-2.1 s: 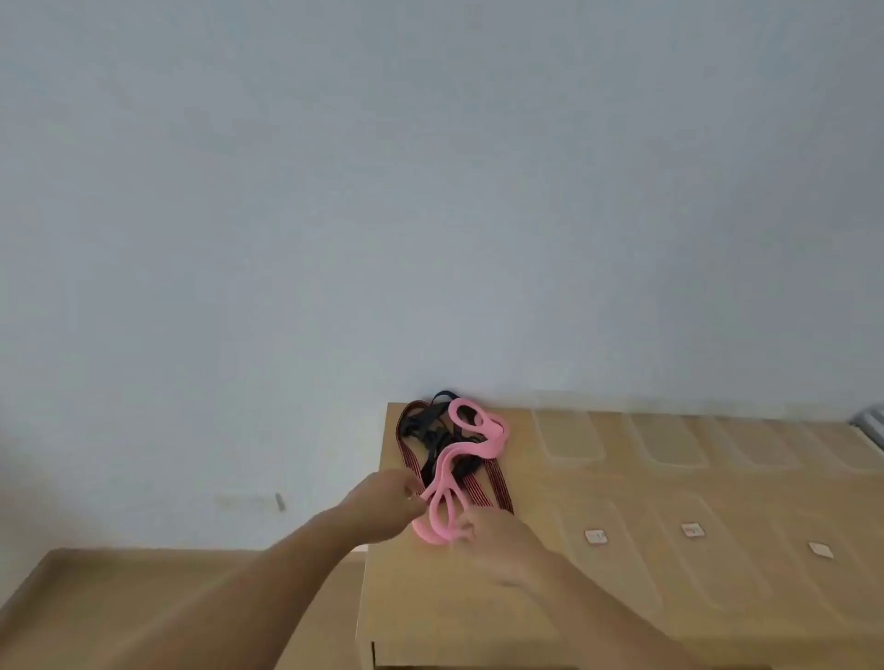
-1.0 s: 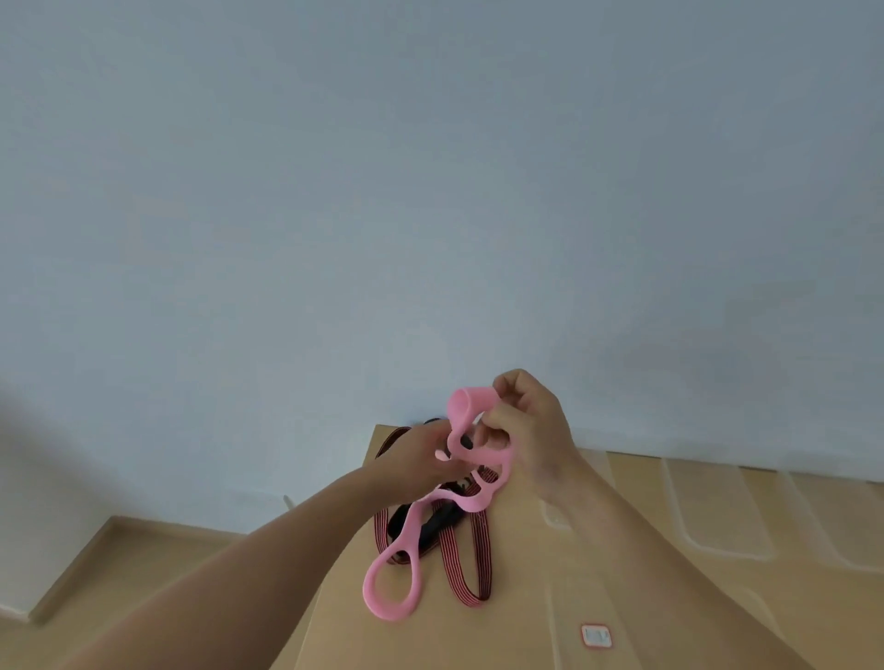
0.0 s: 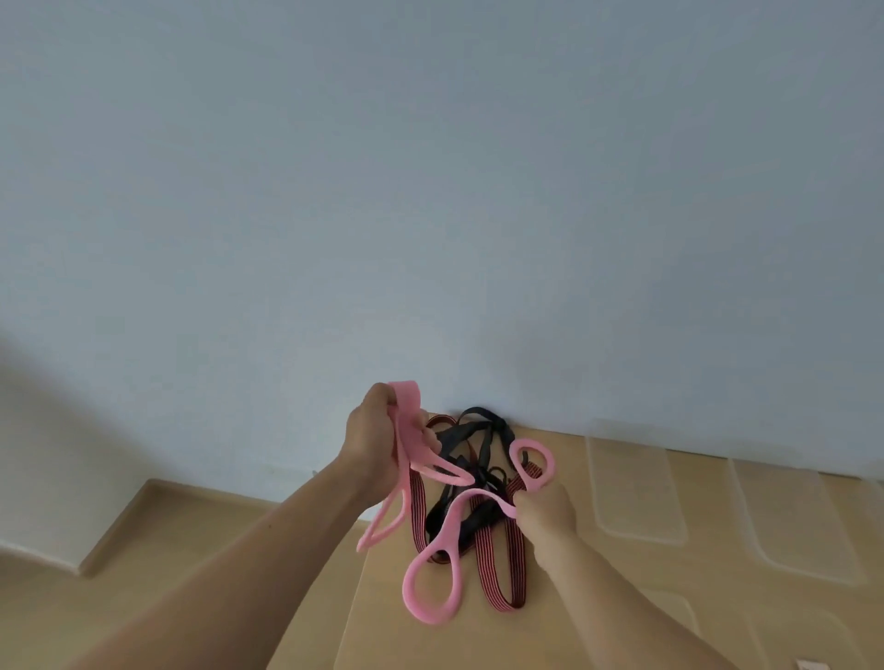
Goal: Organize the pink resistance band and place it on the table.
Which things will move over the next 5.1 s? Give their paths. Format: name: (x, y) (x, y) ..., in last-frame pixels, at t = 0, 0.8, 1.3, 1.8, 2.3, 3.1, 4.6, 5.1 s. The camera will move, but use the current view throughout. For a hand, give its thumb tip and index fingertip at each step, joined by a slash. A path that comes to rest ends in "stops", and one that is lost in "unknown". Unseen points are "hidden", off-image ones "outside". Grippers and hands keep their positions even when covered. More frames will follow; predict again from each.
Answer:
pink figure-eight resistance band: (409, 449) (413, 486) (500, 490) (596, 636) outside (650, 642) hidden (629, 620)
pink figure-eight resistance band: (472, 500) (517, 423) (557, 518) outside outside (666, 654) hidden (673, 624)
black resistance band with hooks: (467, 470) (467, 470) (467, 470) (467, 470) (467, 470) (467, 470) (450, 465) (469, 438)
left hand: (405, 404)/(418, 406) (492, 418)/(490, 439) (537, 393)/(541, 430) (605, 523)/(622, 550) (628, 620)/(636, 618) (642, 612)/(632, 588) (394, 523)/(387, 483) (441, 477)/(416, 405)
right hand: (519, 500)/(528, 499) (544, 320)/(534, 341) (512, 505)/(532, 476) (690, 653)/(688, 655) outside (675, 647)/(662, 641) (450, 525)/(441, 490) (462, 458)/(463, 425)

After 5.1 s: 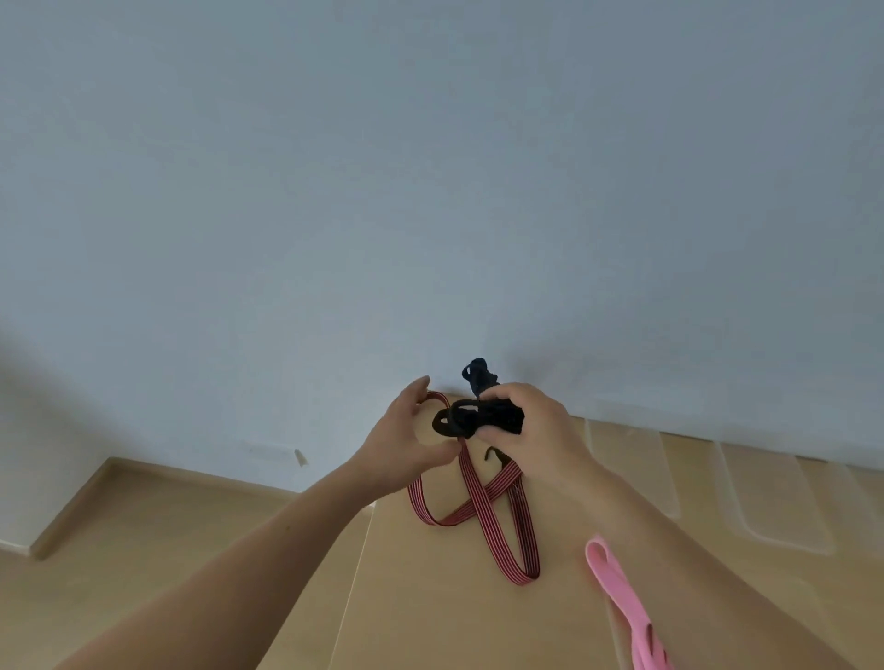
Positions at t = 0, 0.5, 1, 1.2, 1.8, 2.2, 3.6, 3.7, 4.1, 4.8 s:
black resistance band with hooks: (483, 410) (479, 413) (442, 404) (429, 435) (368, 485) (382, 436) outside outside outside outside
red striped resistance band with hooks: (483, 497) (483, 497) (483, 497) (483, 497) (462, 483) (477, 453) outside outside outside outside
left hand: (458, 447)/(428, 376) (455, 450)/(465, 441) (425, 418)/(414, 428) (445, 411)/(452, 397) (394, 488)/(381, 481) (400, 428)/(394, 439) outside outside outside outside
right hand: (477, 429)/(479, 397) (496, 374)/(480, 384) (473, 391)/(471, 400) (433, 434)/(424, 447) (443, 518)/(468, 465) (463, 449)/(461, 453) outside outside outside outside

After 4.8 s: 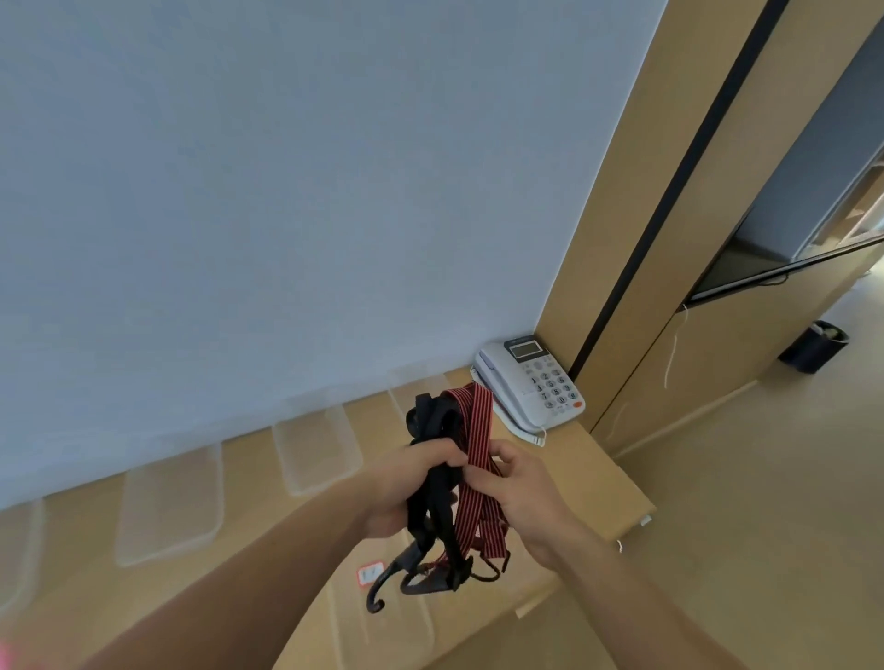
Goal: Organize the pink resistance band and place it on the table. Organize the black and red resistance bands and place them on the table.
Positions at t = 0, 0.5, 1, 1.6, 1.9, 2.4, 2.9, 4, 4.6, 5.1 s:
black resistance band with hooks: (432, 483) (419, 509) (381, 550) (374, 557) (369, 555) (364, 546) (372, 517) stops
red striped resistance band with hooks: (477, 477) (520, 460) (514, 464) (503, 459) stops
left hand: (465, 460)/(475, 464) (463, 467)/(449, 479) (419, 496)/(409, 509) (369, 536)/(373, 539) (356, 562)/(339, 540) (353, 564)/(329, 556) outside unknown
right hand: (464, 466)/(463, 455) (504, 443)/(503, 439) (501, 434)/(505, 403) (385, 546)/(384, 553) (379, 545)/(382, 534) (382, 541)/(394, 517) outside unknown

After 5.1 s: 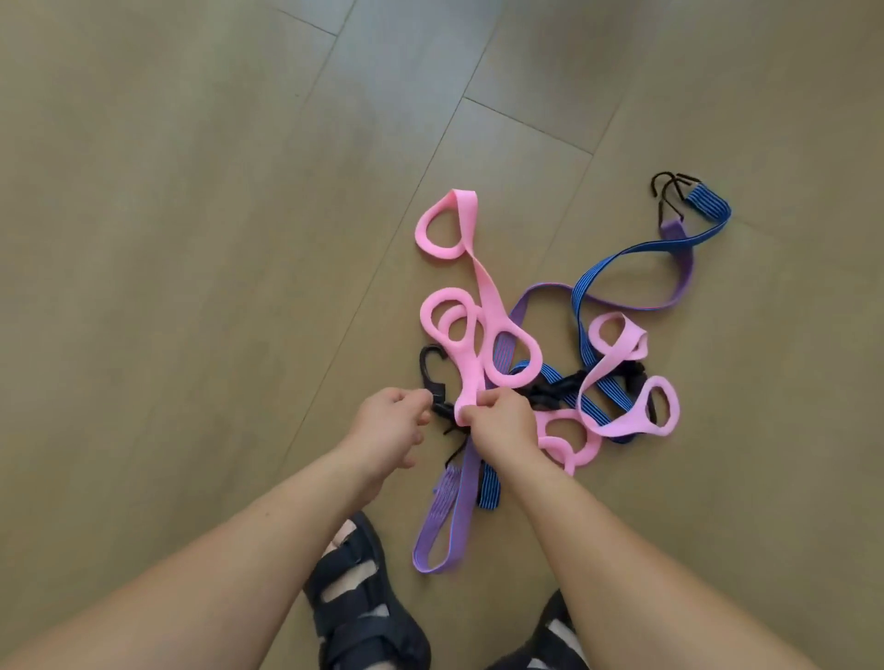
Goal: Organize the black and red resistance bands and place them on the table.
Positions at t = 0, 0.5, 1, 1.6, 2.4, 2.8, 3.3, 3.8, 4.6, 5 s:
pink figure-eight resistance band: (460, 355) (416, 367) (373, 338) hidden hidden hidden hidden hidden hidden hidden
pink figure-eight resistance band: (481, 283) (477, 279) (451, 278) hidden hidden hidden hidden hidden hidden hidden
left hand: (426, 395)/(430, 405) (424, 375)/(431, 362) (380, 341)/(385, 337) unknown
right hand: (467, 415)/(470, 414) (509, 346)/(508, 333) (451, 295)/(452, 300) unknown

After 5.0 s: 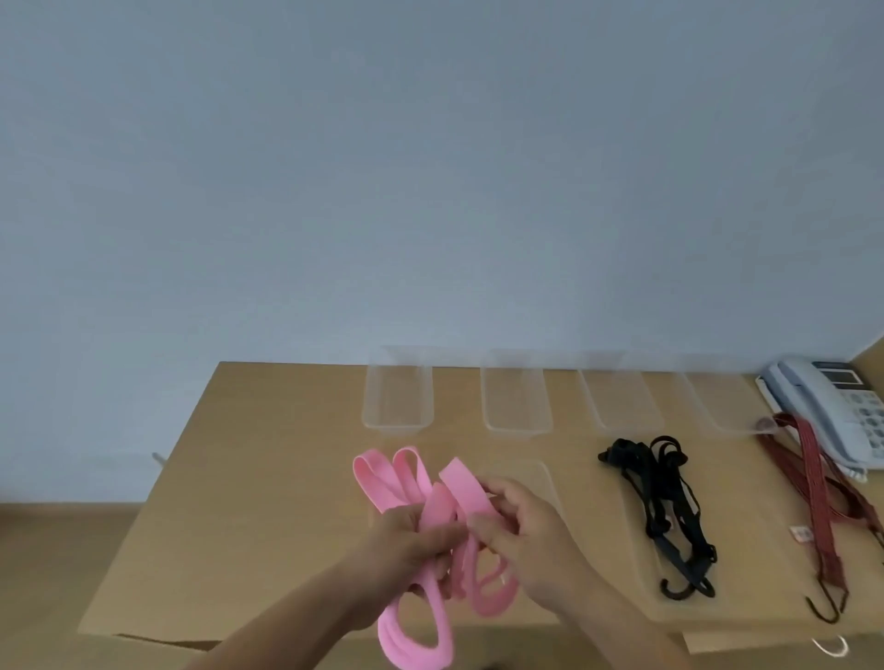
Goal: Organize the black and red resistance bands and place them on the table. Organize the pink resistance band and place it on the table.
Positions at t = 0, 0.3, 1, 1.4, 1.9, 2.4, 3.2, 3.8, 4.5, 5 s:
pink figure-eight resistance band: (425, 573) (427, 527) (407, 514) (404, 505) (405, 499) (403, 500) (398, 491) stops
pink figure-eight resistance band: (479, 532) (527, 494) (535, 502) (537, 504) (529, 511) (518, 517) (507, 598) hidden hidden hidden
left hand: (469, 530)/(465, 555) (428, 493)/(442, 485) (410, 488)/(410, 498) (412, 511)/(383, 456) (409, 503)/(386, 453) (397, 515)/(382, 473) outside unknown
right hand: (471, 517)/(466, 483) (518, 483)/(513, 461) (533, 499)/(527, 486) (529, 502)/(526, 500) (522, 508)/(534, 492) (512, 504)/(524, 485) outside unknown

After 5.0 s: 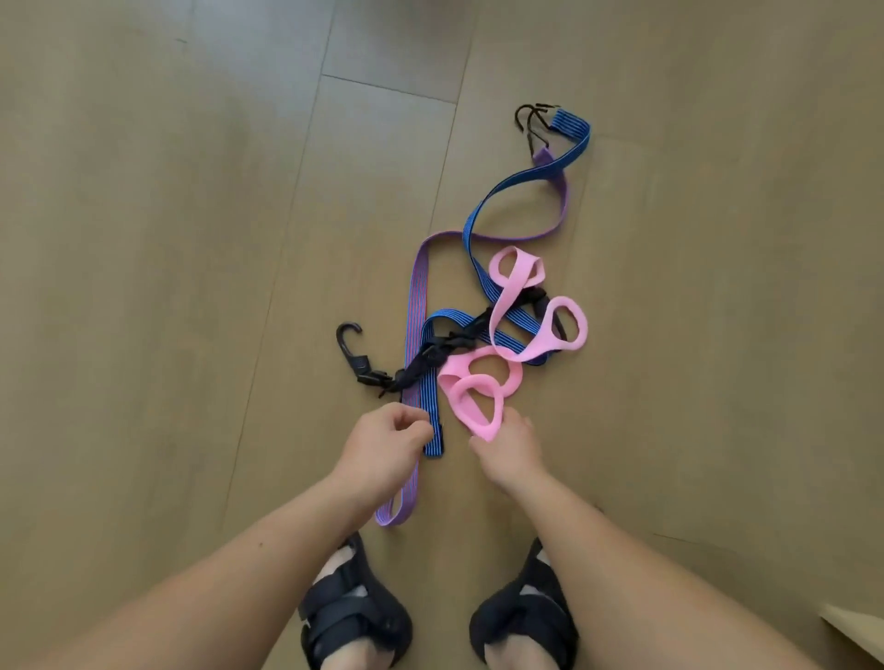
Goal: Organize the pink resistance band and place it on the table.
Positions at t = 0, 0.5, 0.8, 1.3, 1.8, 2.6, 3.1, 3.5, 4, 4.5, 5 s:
pink figure-eight resistance band: (478, 391) (465, 350) (477, 322) (441, 344) (419, 351) hidden hidden hidden hidden hidden hidden
left hand: (425, 428)/(435, 425) (474, 417)/(503, 387) (481, 376)/(467, 305) (452, 381)/(445, 395) (423, 366)/(441, 366) unknown
right hand: (477, 441)/(495, 424) (467, 340)/(469, 371) (476, 308)/(475, 313) (496, 301)/(497, 312) (513, 320)/(522, 333) unknown

